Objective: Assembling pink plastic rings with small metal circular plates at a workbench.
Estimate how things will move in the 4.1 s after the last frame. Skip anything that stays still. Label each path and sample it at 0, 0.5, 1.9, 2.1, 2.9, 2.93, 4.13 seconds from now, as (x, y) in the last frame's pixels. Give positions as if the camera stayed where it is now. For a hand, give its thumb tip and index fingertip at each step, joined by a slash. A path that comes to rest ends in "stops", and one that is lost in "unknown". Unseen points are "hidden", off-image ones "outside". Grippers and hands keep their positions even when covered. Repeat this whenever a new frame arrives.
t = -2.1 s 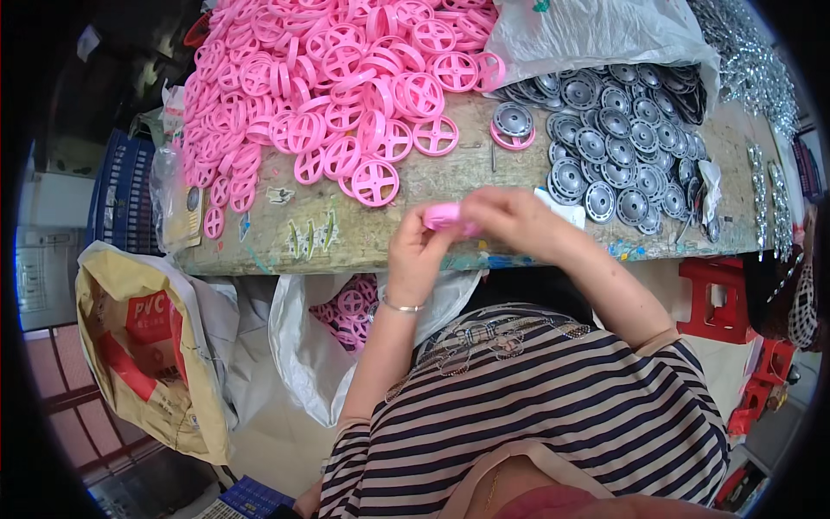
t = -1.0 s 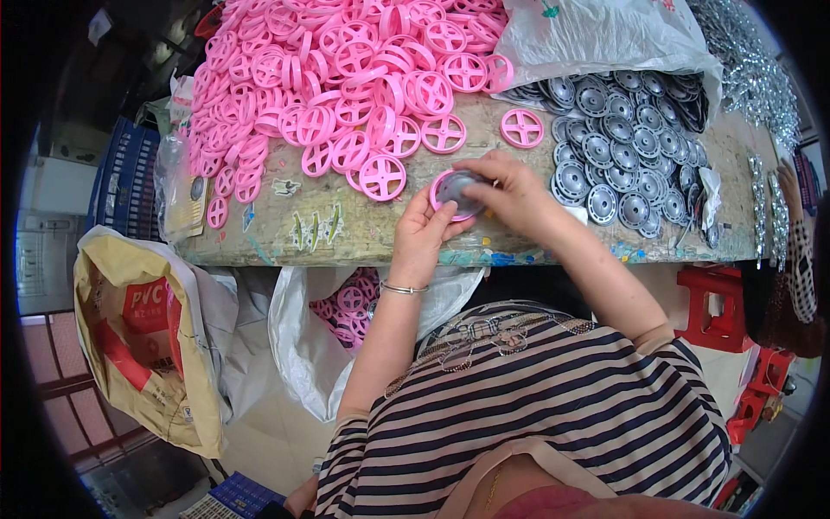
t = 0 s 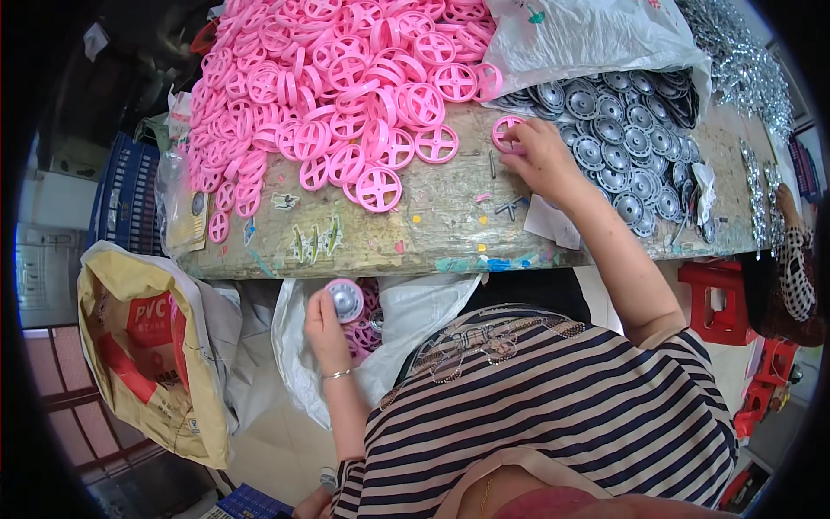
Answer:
pink plastic ring: (511, 134) (461, 209) (446, 204) (443, 206) hidden hidden hidden
round metal plate: hidden hidden (452, 206) (449, 207) (365, 302) stops
pink plastic ring: (436, 143) (436, 143) (436, 143) (436, 143) (462, 161) (458, 171) (446, 208)
left hand: (325, 293)/(331, 287) (450, 221)/(441, 197) (444, 211)/(447, 188) (441, 210)/(446, 190) (389, 251)/(377, 228) (404, 237)/(391, 212) (443, 217)/(443, 191)
right hand: (506, 151)/(510, 136) (487, 178)/(486, 174) (460, 200)/(458, 187) (455, 203)/(456, 194) (463, 151)/(464, 144) (465, 156)/(464, 154) (451, 209)/(448, 194)

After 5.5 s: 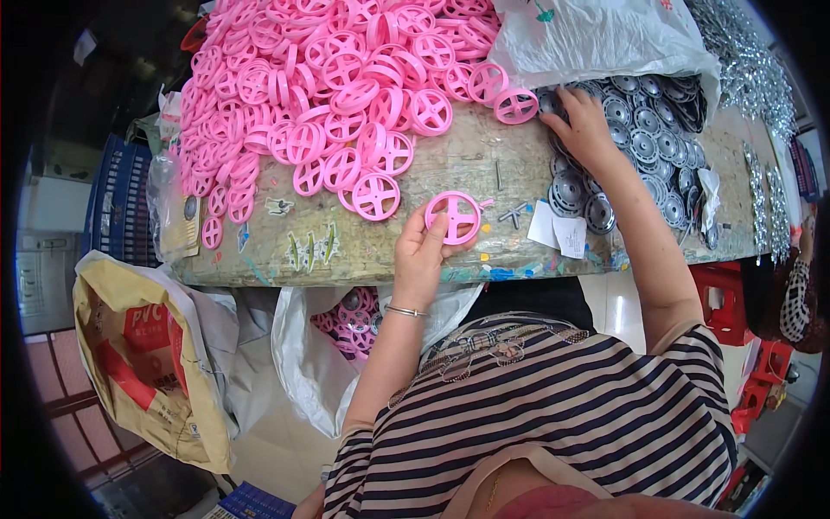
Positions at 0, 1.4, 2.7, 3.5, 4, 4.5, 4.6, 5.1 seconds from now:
pink plastic ring: (453, 218) (437, 234) hidden hidden hidden hidden hidden hidden
round metal plate: (555, 106) (438, 233) hidden hidden hidden hidden hidden hidden
pink plastic ring: (516, 105) (516, 105) (447, 209) (459, 214) (372, 285) (366, 293) (389, 272) (358, 320)
round metal plate: hidden hidden (469, 185) (459, 219) (372, 285) (366, 293) (387, 273) (359, 320)
pink plastic ring: hidden hidden hidden hidden hidden (452, 109) (470, 109) (499, 185)
pink plastic ring: (429, 112) (429, 112) (429, 112) (429, 112) (429, 112) (443, 122) (449, 120) (445, 134)
left hand: (438, 216)/(447, 201) (417, 239)/(419, 217) (439, 216)/(440, 191) (449, 222)/(447, 194) (353, 280)/(355, 266) (345, 288)/(350, 275) (362, 269)/(367, 254) (342, 312)/(339, 298)
right hand: (546, 115)/(553, 94) (467, 203)/(469, 188) (478, 185)/(469, 161) (458, 211)/(455, 206) (445, 154)/(449, 121) (438, 125)/(446, 94) (458, 117)/(464, 97) (505, 173)/(490, 162)

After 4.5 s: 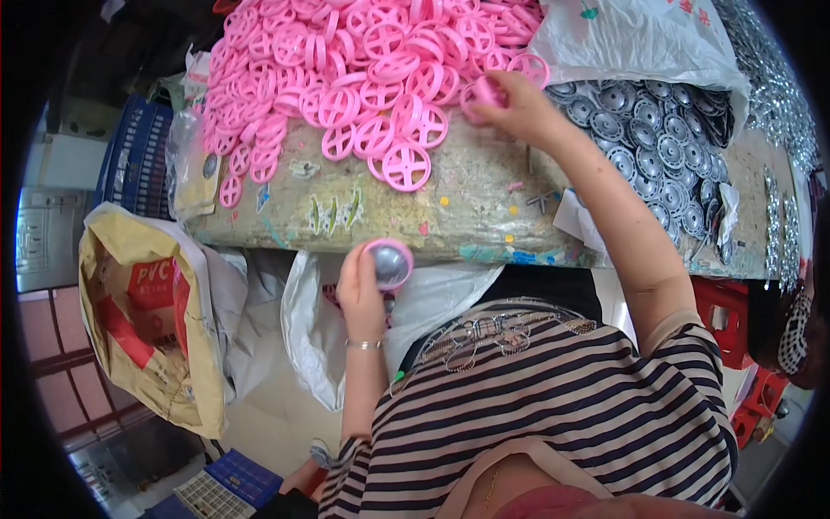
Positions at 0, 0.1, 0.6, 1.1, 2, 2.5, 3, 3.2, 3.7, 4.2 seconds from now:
pink plastic ring: (385, 263) (409, 245) (376, 291) hidden hidden hidden hidden hidden hidden hidden
round metal plate: (385, 263) (410, 245) (375, 291) hidden hidden hidden hidden hidden hidden hidden
pink plastic ring: (490, 91) (508, 94) (532, 168) (510, 209) (472, 192) (473, 188) (474, 193) (472, 196) (362, 295) hidden
round metal plate: hidden hidden hidden hidden (556, 104) (475, 188) (474, 196) (472, 197) (363, 296) hidden
pink plastic ring: (480, 103) (486, 101) (482, 114) (482, 114) (482, 114) (482, 114) (482, 114) (482, 114) (479, 113) (476, 205)
left hand: (365, 256)/(370, 244) (385, 238)/(391, 224) (358, 280)/(357, 266) (492, 210)/(492, 185) (463, 195)/(465, 184) (465, 193)/(466, 174) (464, 199)/(466, 174) (454, 195)/(463, 175) (339, 279)/(334, 268) (463, 197)/(460, 178)
right hand: (475, 105)/(485, 76) (496, 99)/(502, 81) (540, 158)/(525, 145) (569, 210)/(583, 166) (553, 117)/(557, 90) (484, 167)/(487, 156) (476, 194)/(477, 183) (474, 194)/(476, 184) (481, 133)/(490, 117) (528, 166)/(530, 162)

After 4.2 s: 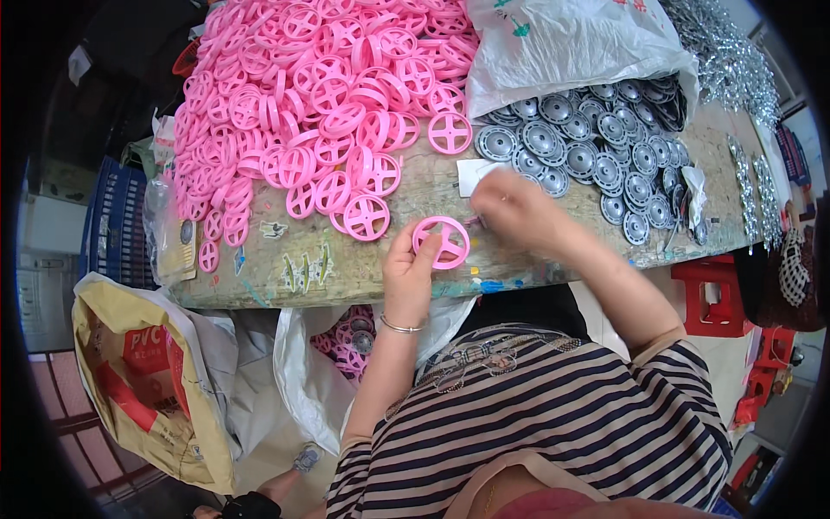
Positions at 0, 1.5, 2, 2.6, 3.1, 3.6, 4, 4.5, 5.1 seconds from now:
pink plastic ring: (440, 243) (361, 314) hidden hidden hidden hidden hidden hidden hidden
pink plastic ring: (450, 132) (451, 138) (432, 236) (445, 229) (445, 229) (442, 225) (441, 226) (439, 233) (377, 279)
round metal plate: hidden hidden hidden (543, 159) (545, 162) (475, 159) (446, 224) (445, 232) (386, 276)
left hand: (426, 237)/(422, 218) (341, 305)/(344, 296) (415, 242)/(409, 216) (429, 230)/(433, 211) (431, 229)/(434, 211) (430, 229)/(431, 207) (434, 232)/(431, 206) (431, 235)/(435, 213) (396, 291)/(370, 264)
right hand: (485, 196)/(487, 191) (447, 159)/(453, 123) (444, 248)/(438, 198) (532, 171)/(543, 136) (538, 169)/(551, 141) (486, 162)/(493, 151) (457, 217)/(455, 187) (443, 231)/(443, 213) (395, 272)/(389, 249)

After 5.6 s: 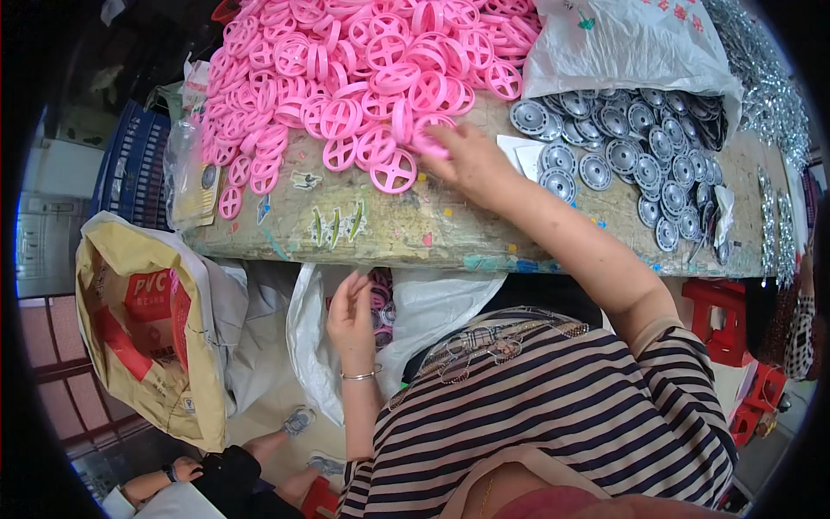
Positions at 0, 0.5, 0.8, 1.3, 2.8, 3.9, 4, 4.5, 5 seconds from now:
pink plastic ring: (431, 135) (458, 196) (469, 201) (461, 203) hidden hidden hidden hidden hidden
round metal plate: (528, 117) (522, 117) (526, 98) (478, 185) hidden hidden hidden hidden hidden
pink plastic ring: hidden (447, 146) (447, 146) (447, 146) (454, 143) (468, 191) (470, 195) stops
left hand: (368, 293)/(351, 273) (456, 197)/(453, 182) (465, 209)/(463, 199) (471, 216)/(460, 191) (346, 283)/(342, 271) (469, 204)/(462, 172) (467, 204)/(462, 174) (454, 207)/(456, 179) (451, 200)/(454, 179)
right hand: (426, 161)/(429, 136) (512, 133)/(518, 113) (533, 105)/(531, 96) (485, 182)/(478, 170) (452, 172)/(456, 115) (477, 186)/(473, 157) (473, 191)/(471, 171) (452, 231)/(440, 222) (365, 296)/(368, 286)

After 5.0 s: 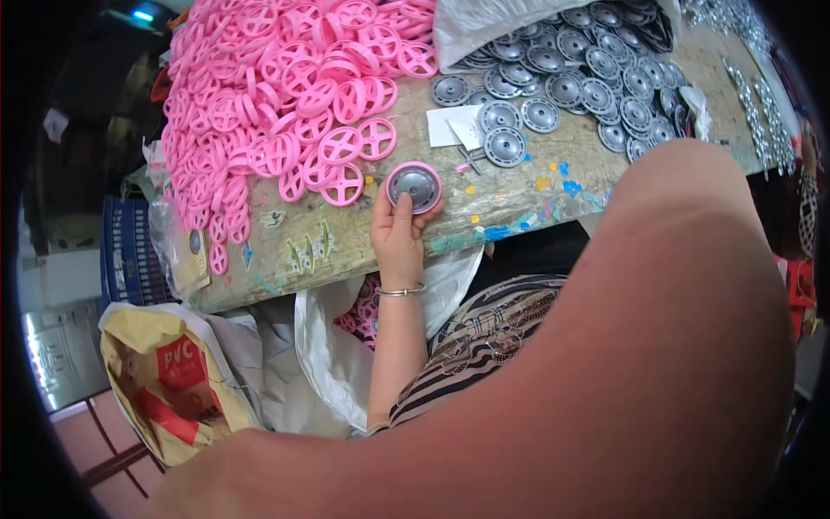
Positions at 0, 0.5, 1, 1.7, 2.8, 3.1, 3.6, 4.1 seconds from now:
pink plastic ring: hidden hidden hidden (333, 111) (406, 139) (429, 145) (412, 175) (444, 182)
round metal plate: (450, 91) (450, 91) (450, 91) (450, 91) (443, 98) (450, 82) (439, 128) (433, 153)
left hand: (399, 196)/(398, 174) (401, 201)/(398, 179) (397, 200)/(395, 178) (349, 323)/(346, 313) (402, 154)/(406, 156) (416, 155)/(416, 159) (399, 180)/(398, 177) (412, 184)/(403, 174)
right hand: (317, 317)/(319, 306) (303, 337)/(313, 325) (357, 322)/(374, 312) (353, 123)/(332, 95) (446, 109)/(434, 83) (454, 90)/(449, 80) (446, 130)/(427, 99) (443, 155)/(426, 127)

